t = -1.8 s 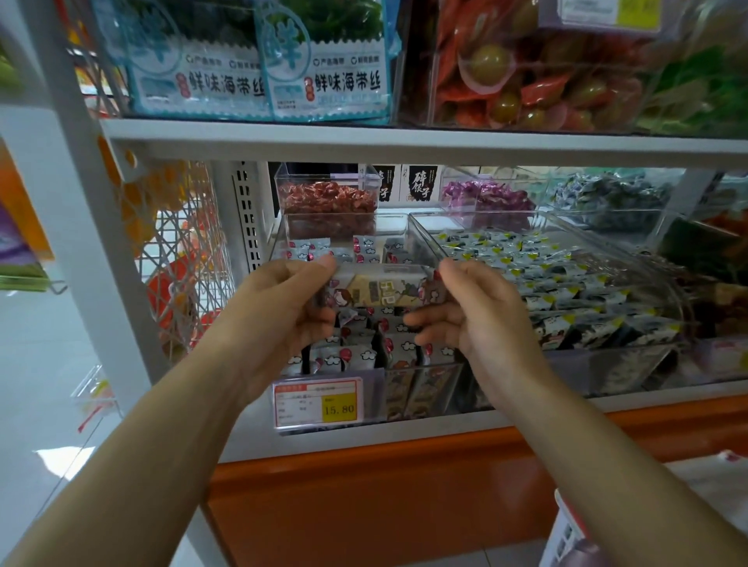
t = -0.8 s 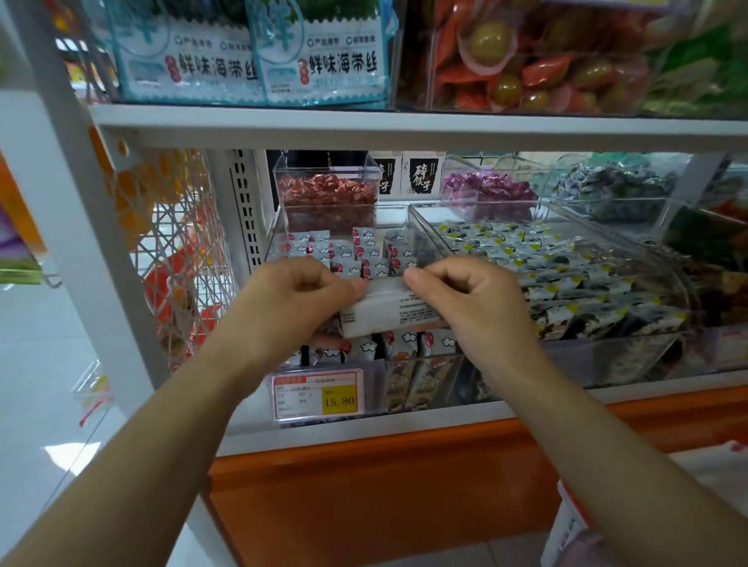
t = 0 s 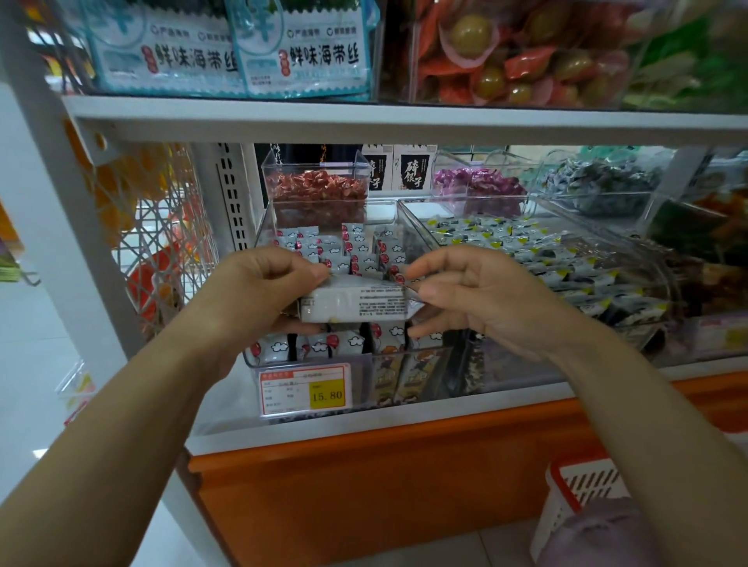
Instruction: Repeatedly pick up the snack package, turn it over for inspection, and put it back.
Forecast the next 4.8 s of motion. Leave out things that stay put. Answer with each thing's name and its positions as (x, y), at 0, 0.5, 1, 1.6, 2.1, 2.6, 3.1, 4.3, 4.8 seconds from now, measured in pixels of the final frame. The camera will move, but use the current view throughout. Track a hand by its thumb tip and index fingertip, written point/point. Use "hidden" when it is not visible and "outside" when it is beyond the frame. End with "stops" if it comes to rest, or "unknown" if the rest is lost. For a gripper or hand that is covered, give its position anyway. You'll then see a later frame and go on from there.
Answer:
white cartoon snack bar packet: (356, 300) (360, 297) (370, 283) (362, 279) (362, 200) (331, 209) (351, 217) hidden hidden
white cartoon snack bar packet: hidden hidden hidden hidden hidden hidden hidden (425, 272) (369, 269)
left hand: (324, 270)/(333, 288) (329, 267)/(336, 289) (319, 297)/(341, 274) (309, 279)/(327, 271) (327, 248)/(312, 222) (351, 281)/(341, 256) (351, 285)/(339, 257) (378, 289)/(383, 266) (307, 254)/(325, 264)
right hand: (416, 291)/(404, 279) (406, 282)/(399, 276) (418, 265)/(406, 270) (413, 254)/(403, 255) (376, 185)/(382, 184) (328, 207)/(332, 195) (351, 198)/(340, 196) (474, 233)/(469, 239) (432, 258)/(428, 275)

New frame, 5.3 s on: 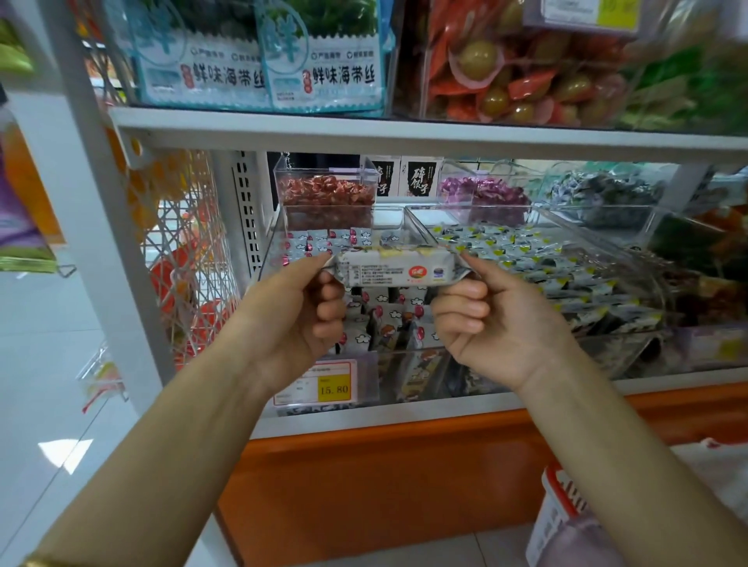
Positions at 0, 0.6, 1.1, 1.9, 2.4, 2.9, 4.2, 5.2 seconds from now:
white cartoon snack bar packet: (395, 268) (381, 262) (409, 281) (393, 290) (395, 264) (391, 260) (409, 270) (401, 261)
left hand: (333, 257)/(321, 281) (324, 255)/(315, 269) (402, 280)/(392, 237) (382, 284)/(410, 275) (378, 283)/(390, 242) (374, 287)/(387, 247) (367, 270)/(385, 263) (355, 274)/(349, 251)
right hand: (457, 253)/(450, 261) (448, 249)/(432, 272) (445, 247)/(441, 270) (428, 258)/(425, 250) (434, 261)/(420, 232) (419, 258)/(426, 237) (442, 237)/(435, 250) (453, 240)/(443, 247)

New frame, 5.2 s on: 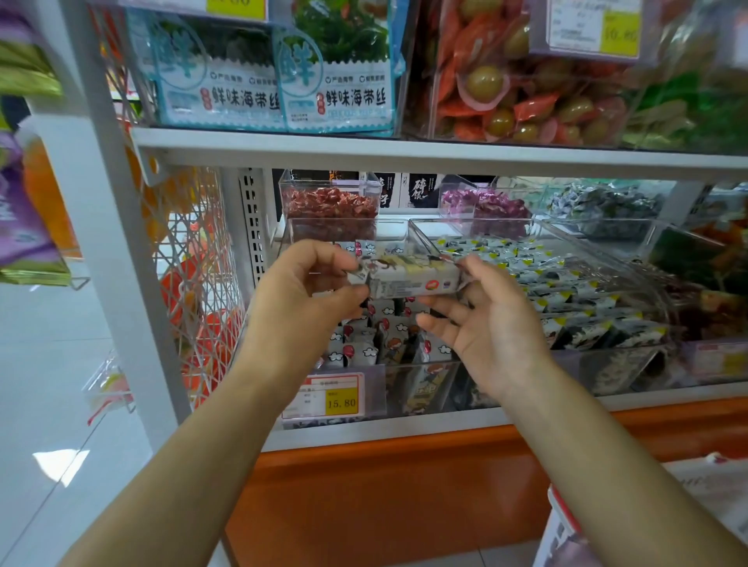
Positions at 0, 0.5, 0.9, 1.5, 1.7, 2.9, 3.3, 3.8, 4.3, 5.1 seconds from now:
white cartoon snack bar packet: (409, 276) (423, 302) (386, 362) (393, 368) (393, 368) hidden hidden hidden hidden hidden
white cartoon snack bar packet: hidden hidden hidden hidden (387, 320) (381, 274) (374, 272) (401, 269) (402, 278) (399, 314)
left hand: (364, 288)/(359, 267) (371, 346)/(375, 304) (363, 335)/(371, 295) (360, 328)/(365, 286) (357, 324)/(363, 282) (326, 268)/(344, 283) (312, 269)/(327, 297) (345, 268)/(351, 286) (343, 289)/(353, 277) (378, 292)/(362, 298)
right hand: (460, 256)/(450, 262) (432, 281)/(434, 253) (372, 350)/(377, 337) (384, 319)/(385, 311) (376, 302)/(383, 302) (448, 282)/(438, 271) (436, 284)/(421, 264) (449, 276)/(449, 276) (443, 280)/(447, 266) (417, 281)/(416, 299)

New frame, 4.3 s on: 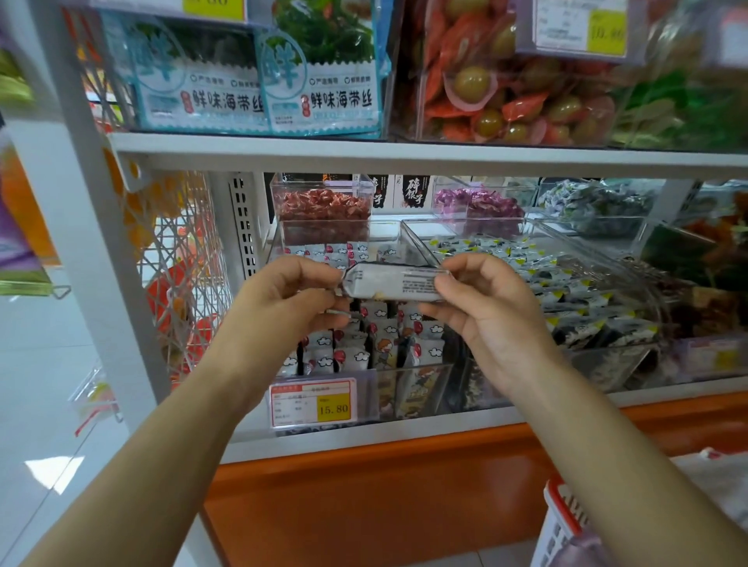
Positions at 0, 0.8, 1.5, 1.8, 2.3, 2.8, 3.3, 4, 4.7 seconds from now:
white cartoon snack bar packet: (393, 282) (390, 318) (386, 319) (395, 328) (387, 328) (383, 323) (373, 321) (440, 263) (396, 299)
left hand: (332, 294)/(343, 282) (367, 297)/(352, 303) (358, 317)/(352, 298) (365, 322)/(361, 303) (358, 329)/(353, 302) (340, 300)/(351, 314) (353, 297)/(358, 288) (395, 315)/(384, 284) (378, 347)/(372, 346)
right hand: (434, 283)/(438, 268) (408, 284)/(406, 303) (408, 287)/(405, 303) (429, 306)/(422, 314) (417, 315)/(416, 311) (413, 300)/(415, 308) (407, 312)/(402, 319) (469, 255)/(470, 247) (393, 273)/(398, 243)

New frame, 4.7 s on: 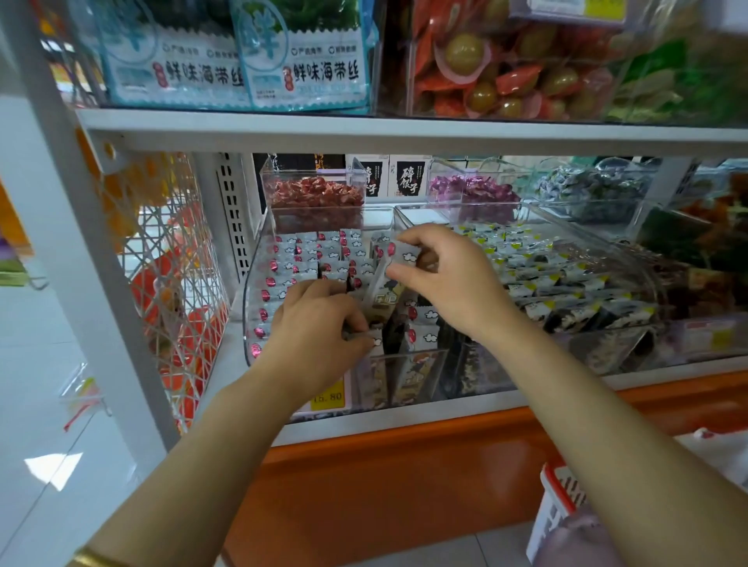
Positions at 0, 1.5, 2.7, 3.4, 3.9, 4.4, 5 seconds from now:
left hand: (372, 334)/(366, 332) (315, 272)/(324, 249) (316, 253)/(321, 247) (309, 251)/(314, 251) (317, 252)/(324, 266) (301, 249)/(310, 260) (302, 245)/(323, 257)
right hand: (386, 257)/(391, 227) (397, 213)/(401, 218) (431, 256)/(436, 255) (437, 250)/(430, 251) (463, 266)/(446, 251) (418, 250)/(420, 257) (426, 253)/(433, 264)

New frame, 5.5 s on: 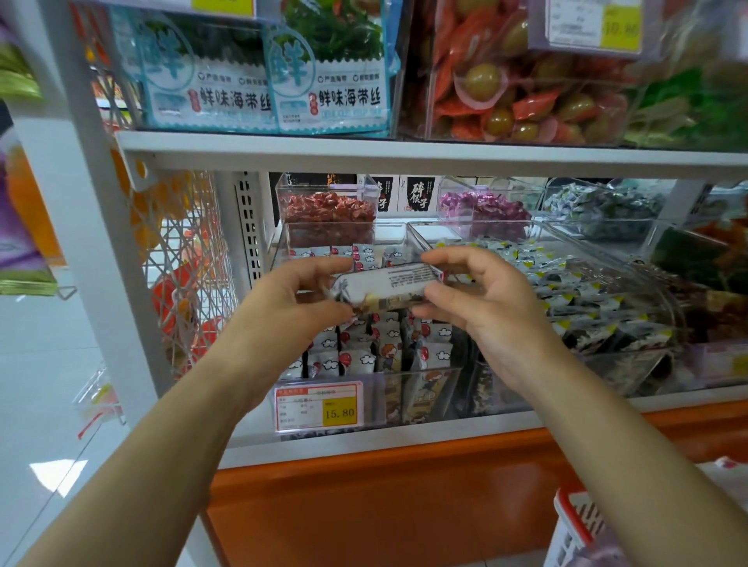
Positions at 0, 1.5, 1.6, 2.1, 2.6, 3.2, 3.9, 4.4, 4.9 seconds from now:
white cartoon snack bar packet: (386, 285) (442, 270) (439, 269) (391, 285) (375, 330) hidden hidden hidden hidden
white cartoon snack bar packet: hidden hidden hidden hidden hidden hidden (374, 306) (407, 255) (387, 272)
left hand: (353, 306)/(361, 257) (393, 324)/(395, 310) (397, 331)/(399, 318) (386, 343)/(407, 335) (356, 316)/(374, 312) (340, 297)/(354, 292) (342, 297)/(357, 287) (337, 284)/(335, 254) (336, 272)/(336, 281)
right hand: (423, 289)/(420, 259) (451, 254)/(462, 242) (447, 253)/(460, 243) (376, 274)/(390, 244) (373, 315)/(380, 331) (381, 285)/(373, 281) (372, 292)/(370, 293) (450, 212)/(444, 220) (435, 266)/(429, 270)

